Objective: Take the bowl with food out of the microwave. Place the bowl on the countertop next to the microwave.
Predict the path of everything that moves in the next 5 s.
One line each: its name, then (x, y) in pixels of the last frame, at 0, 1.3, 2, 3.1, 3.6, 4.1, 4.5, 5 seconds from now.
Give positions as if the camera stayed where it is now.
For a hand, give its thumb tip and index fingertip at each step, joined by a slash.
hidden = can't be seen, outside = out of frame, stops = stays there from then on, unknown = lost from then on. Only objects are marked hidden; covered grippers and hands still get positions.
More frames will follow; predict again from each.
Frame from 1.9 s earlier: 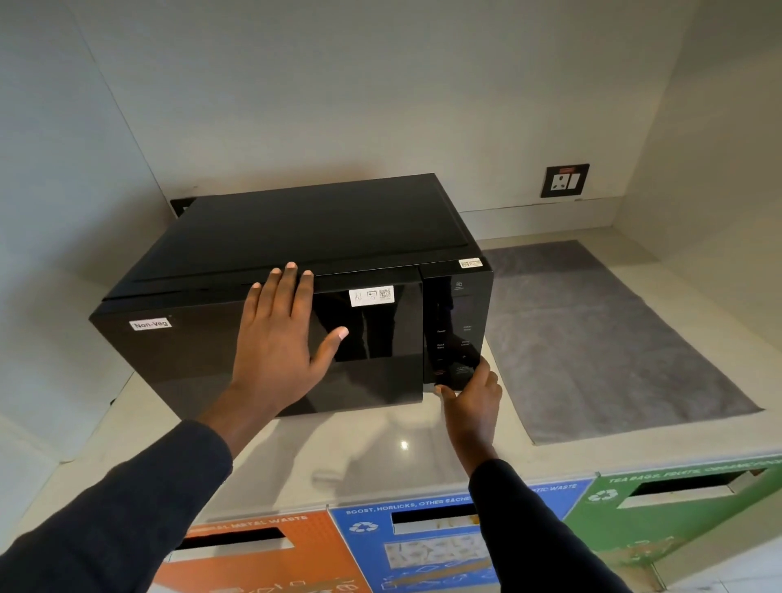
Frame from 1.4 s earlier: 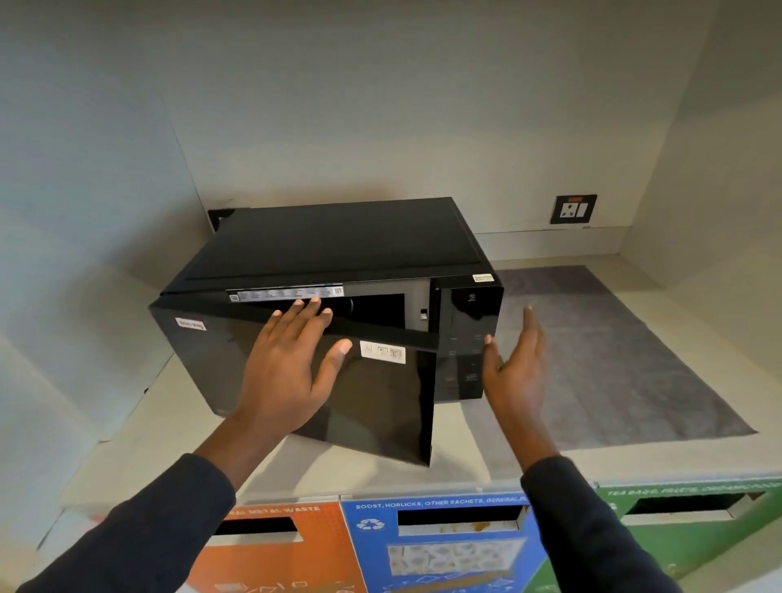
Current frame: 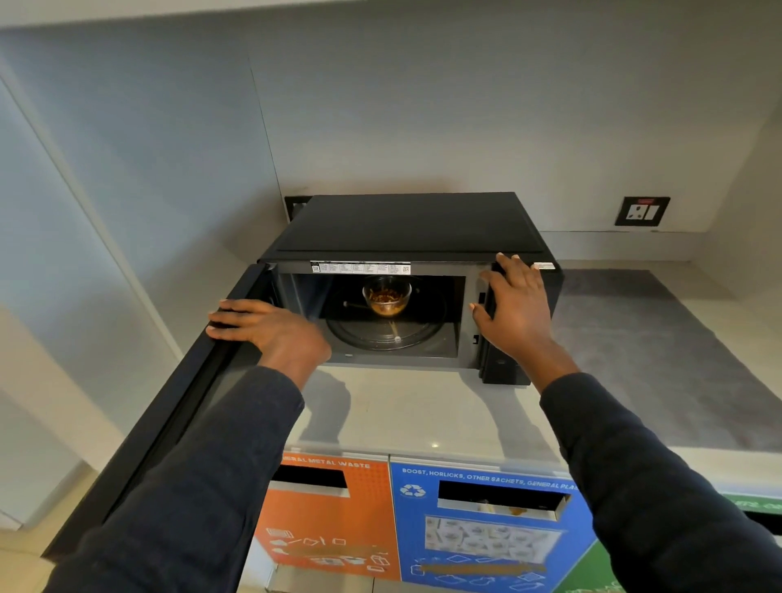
black microwave door: (183, 422) (230, 375) stops
glass bowl of orange food: (387, 297) (387, 297) (387, 297) (384, 312) (396, 337) (434, 372) (511, 381) (628, 376)
left hand: (318, 337)/(240, 306) (379, 384)/(339, 352) (352, 298)/(354, 305) (345, 292)/(362, 298) (376, 338)/(379, 332) (413, 371)/(408, 352) (494, 382)/(487, 354) (625, 388)/(604, 352)
right hand: (472, 304)/(485, 278) (423, 368)/(444, 328) (426, 310)/(422, 316) (415, 294)/(403, 298) (425, 322)/(416, 323) (461, 378)/(469, 357) (543, 396)/(553, 372) (661, 393)/(670, 374)

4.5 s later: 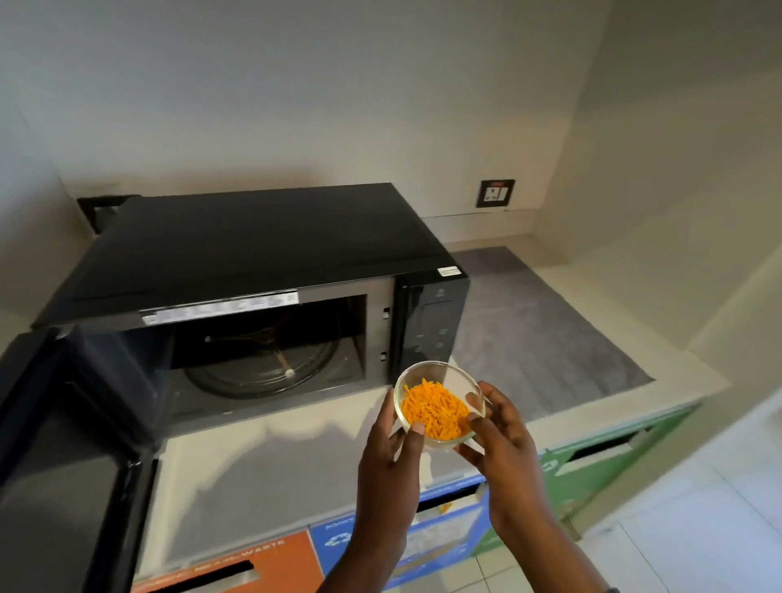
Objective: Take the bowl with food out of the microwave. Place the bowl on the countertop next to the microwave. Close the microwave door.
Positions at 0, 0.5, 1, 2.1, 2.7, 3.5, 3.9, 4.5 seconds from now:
black microwave door: (61, 477) (61, 477) (61, 477) (61, 477) (61, 477) outside outside (249, 478)
glass bowl of orange food: (437, 406) (529, 363) (530, 323) (513, 303) stops
left hand: (427, 420)/(409, 384) (532, 378)/(506, 344) (531, 337)/(519, 317) (516, 324)/(481, 307) (504, 419)/(482, 388) (86, 397)/(55, 344) (21, 445)/outside (237, 364)/(129, 344)
right hand: (475, 416)/(479, 386) (558, 373)/(561, 353) (548, 326)/(551, 310) (528, 312)/(532, 324) (493, 364)/(506, 383) (382, 341)/(403, 279) (385, 348)/(407, 282) (385, 339)/(410, 278)

